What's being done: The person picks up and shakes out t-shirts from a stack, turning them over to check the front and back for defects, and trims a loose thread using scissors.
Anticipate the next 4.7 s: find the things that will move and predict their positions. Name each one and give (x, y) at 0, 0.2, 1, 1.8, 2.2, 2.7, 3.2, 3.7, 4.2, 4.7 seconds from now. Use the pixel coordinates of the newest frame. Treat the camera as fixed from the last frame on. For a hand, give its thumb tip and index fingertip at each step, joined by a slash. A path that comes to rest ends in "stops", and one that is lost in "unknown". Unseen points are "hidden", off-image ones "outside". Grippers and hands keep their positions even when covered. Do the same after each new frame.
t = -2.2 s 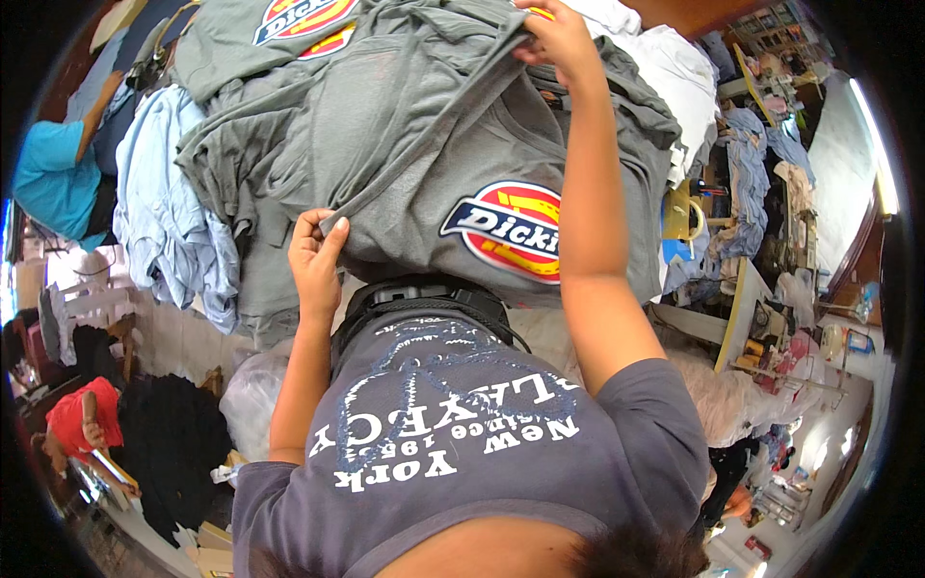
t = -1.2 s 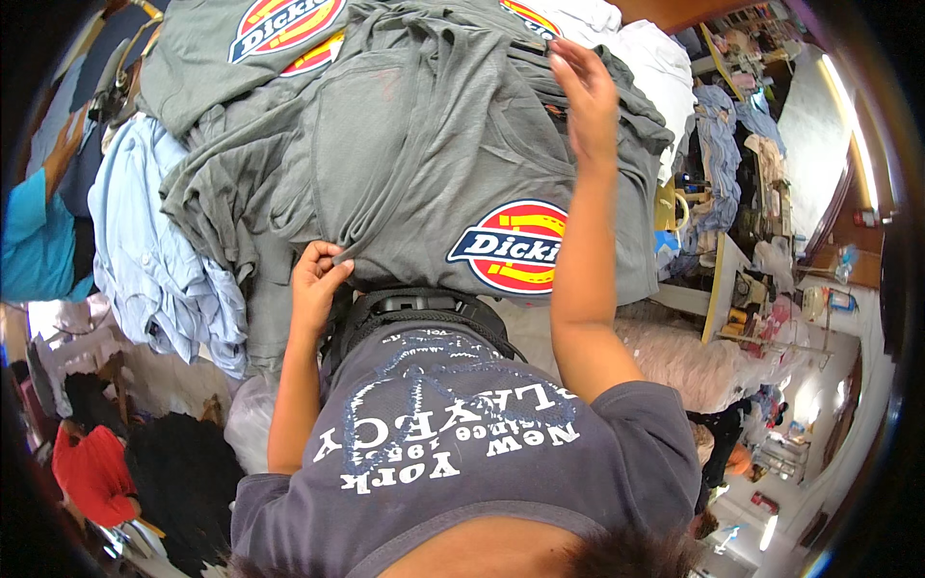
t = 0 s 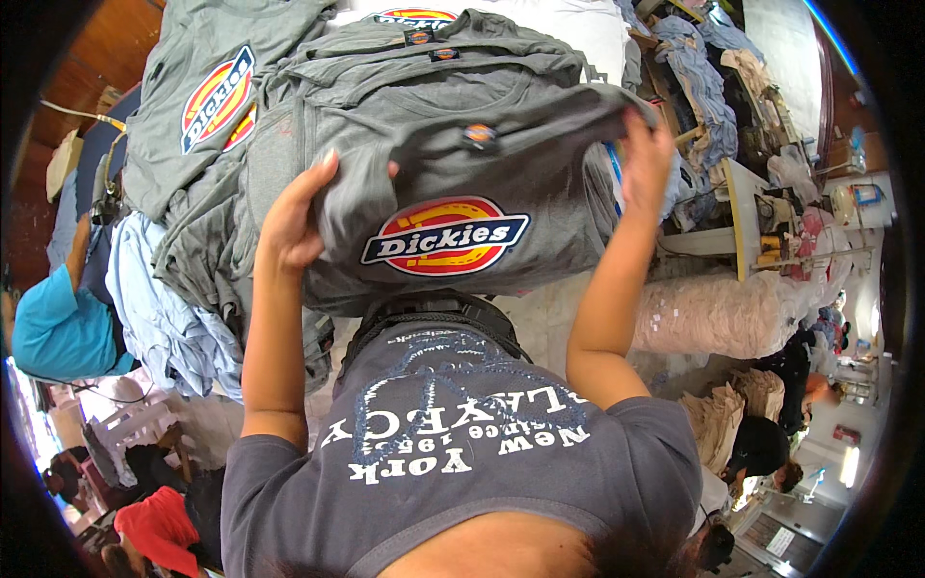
gray Dickies t-shirt: (448, 224) (453, 249) (448, 216) (451, 209) (445, 208) (446, 202) (449, 204) (447, 202) (447, 202) (444, 228)
left hand: (300, 148)/(352, 145) (122, 271)/(160, 217) (289, 86)/(309, 84) (281, 88)/(289, 98) (333, 70)/(309, 62) (330, 64)/(308, 68) (267, 147)/(254, 151) (322, 292)/(305, 298) (290, 297)/(282, 297) (264, 290)/(259, 286)
right hand: (631, 111)/(630, 101) (743, 206)/(740, 183) (553, 89)/(560, 76) (543, 63)/(558, 74) (527, 61)/(543, 55) (518, 52)/(535, 52) (599, 139)/(608, 128) (599, 251)/(612, 237) (593, 248)/(612, 242) (602, 267)/(610, 262)

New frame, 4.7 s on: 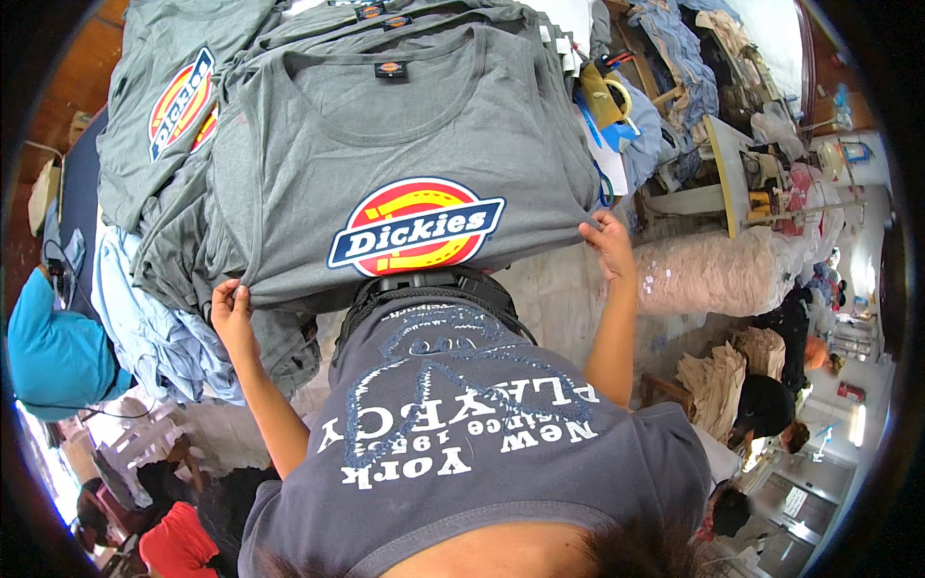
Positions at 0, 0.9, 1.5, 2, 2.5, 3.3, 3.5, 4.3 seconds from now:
gray Dickies t-shirt: (415, 202) (411, 191) (412, 191) (411, 180) (411, 179) (397, 181) (394, 184) (408, 180)
left hand: (243, 288)/(238, 284) (288, 73)/(269, 62) (281, 57)/(271, 62) (262, 38)/(251, 46) (287, 45)/(273, 38) (521, 180)/(517, 125) (523, 171)/(515, 117) (280, 36)/(258, 52)
right hand: (583, 228)/(591, 221) (485, 53)/(501, 36) (482, 34)/(494, 30) outside/(513, 3) (487, 2)/(491, 4) (467, 4)/(475, 4) (458, 12)/(468, 11) (471, 10)/(480, 11)

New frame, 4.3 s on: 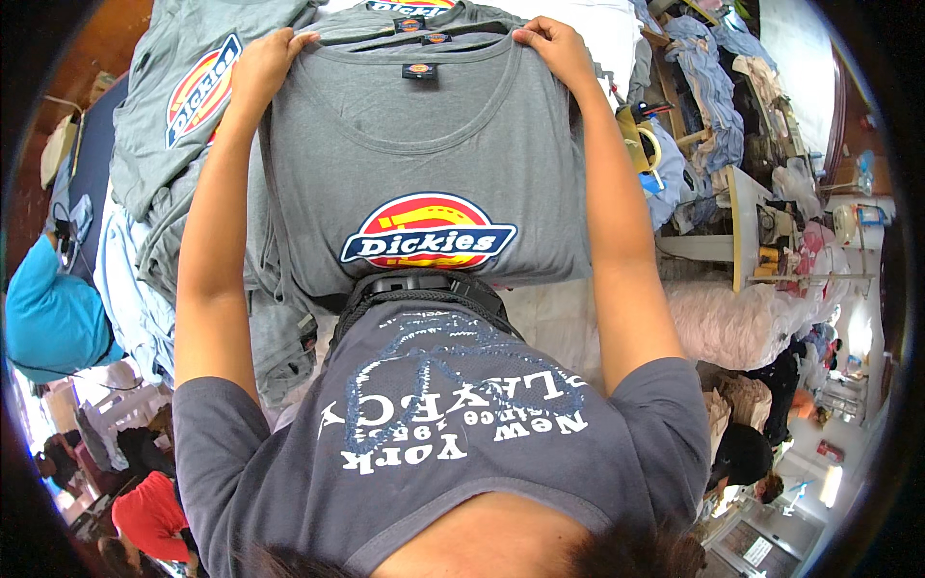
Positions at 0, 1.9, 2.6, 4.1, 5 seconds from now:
gray Dickies t-shirt: (426, 202) (64, 155) (431, 175) (415, 250) (411, 155)
right hand: (515, 35)/(523, 36) (787, 147)/(788, 107) (572, 145)/(573, 127) (706, 348)/(708, 325) (623, 121)/(608, 114)

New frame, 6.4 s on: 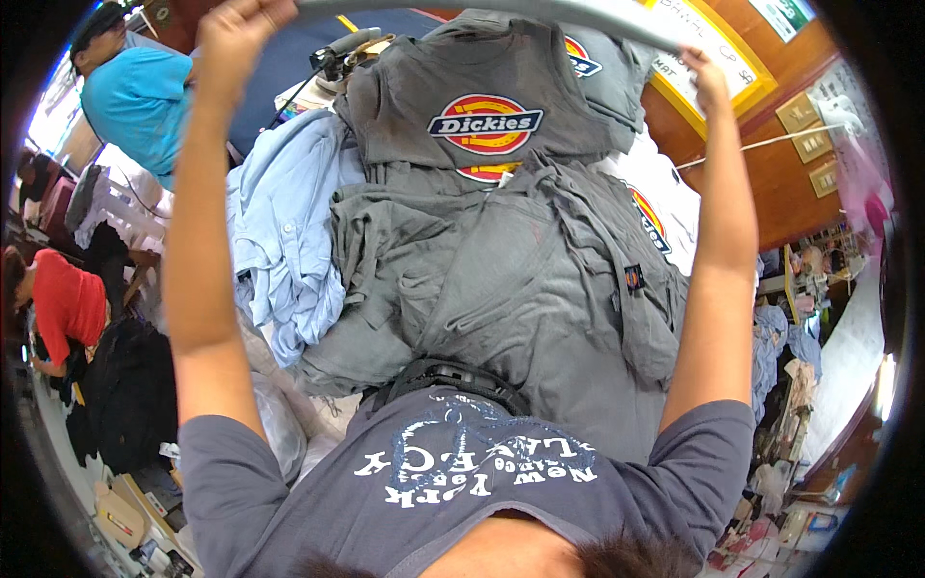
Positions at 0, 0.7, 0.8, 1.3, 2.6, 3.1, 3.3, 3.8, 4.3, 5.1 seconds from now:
gray Dickies t-shirt: (491, 9) (501, 127) (510, 141) (509, 139) (523, 166) stops
gray Dickies t-shirt: (556, 325) (556, 325) (556, 325) (556, 325) (599, 406) (586, 360) (586, 362) (612, 384) (592, 374) (619, 343)
left hand: (287, 12)/(289, 1) (403, 201)/(410, 193) (429, 241)/(432, 234) (422, 121)/(406, 89) (444, 303)/(432, 299) (473, 308)/(469, 282) (459, 318)/(452, 304) (462, 307)/(466, 293) (630, 42)/(626, 33) (449, 282)/(455, 277)
right hand: (681, 53)/(678, 48) (623, 147)/(617, 136) (624, 158)/(618, 149) (637, 174)/(631, 147) (658, 453)/(664, 453) (731, 332)/(748, 328) (709, 385)/(717, 381) (639, 468)/(639, 480) (794, 363)/(794, 358) (645, 461)/(655, 448)

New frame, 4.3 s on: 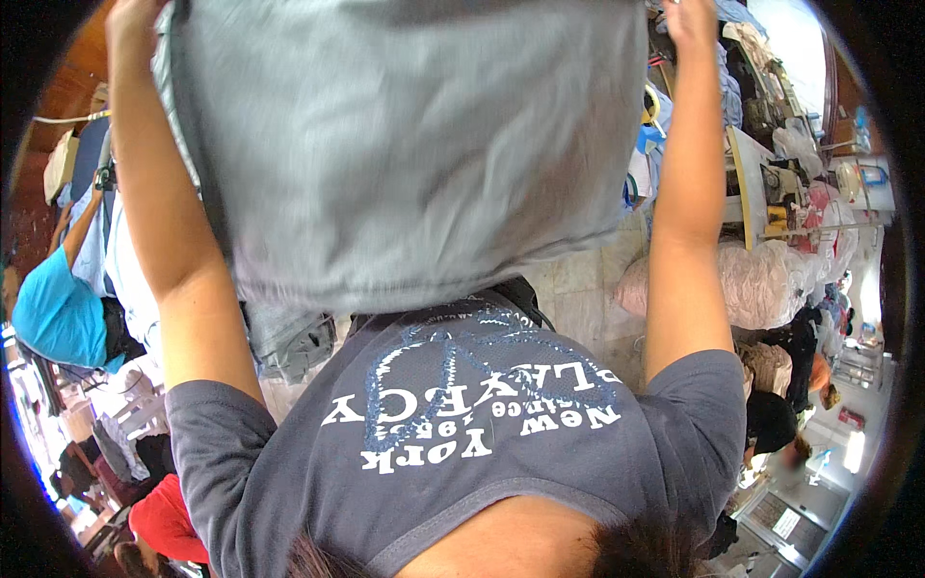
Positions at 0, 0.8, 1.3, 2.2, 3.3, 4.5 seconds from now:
gray Dickies t-shirt: (412, 144) (415, 92) (442, 109) (438, 103) (420, 68) (426, 64)
right hand: outside (622, 178)/(616, 155) (616, 192)/(618, 177) (622, 166)/(623, 152) (612, 128)/(617, 124) (617, 127)/(622, 118)

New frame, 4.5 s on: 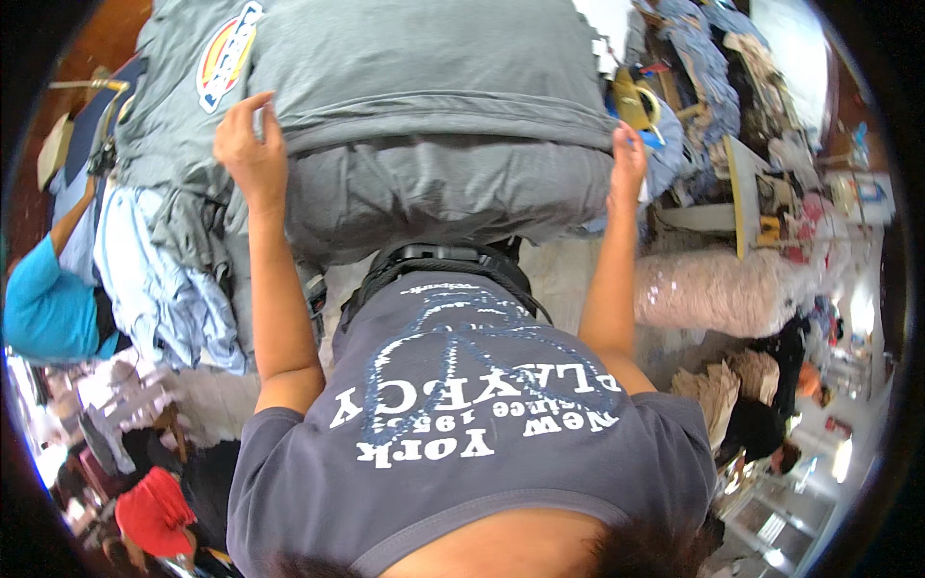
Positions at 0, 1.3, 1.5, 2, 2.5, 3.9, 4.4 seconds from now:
blue-handled scissors: hidden hidden (614, 179) (623, 197) (528, 189) (495, 182) (494, 187)
left hand: (275, 107)/(273, 95) (344, 109)/(340, 109) (393, 137)/(387, 147) (420, 116)/(421, 116) (454, 145)/(443, 116) (454, 154)/(448, 138) (441, 150)/(435, 142)
right hand: (619, 133)/(624, 125) (626, 161)/(628, 148) (610, 193)/(617, 175) (619, 201)/(629, 186) (528, 218)/(540, 179) (489, 219)/(511, 176) (493, 226)/(512, 183)

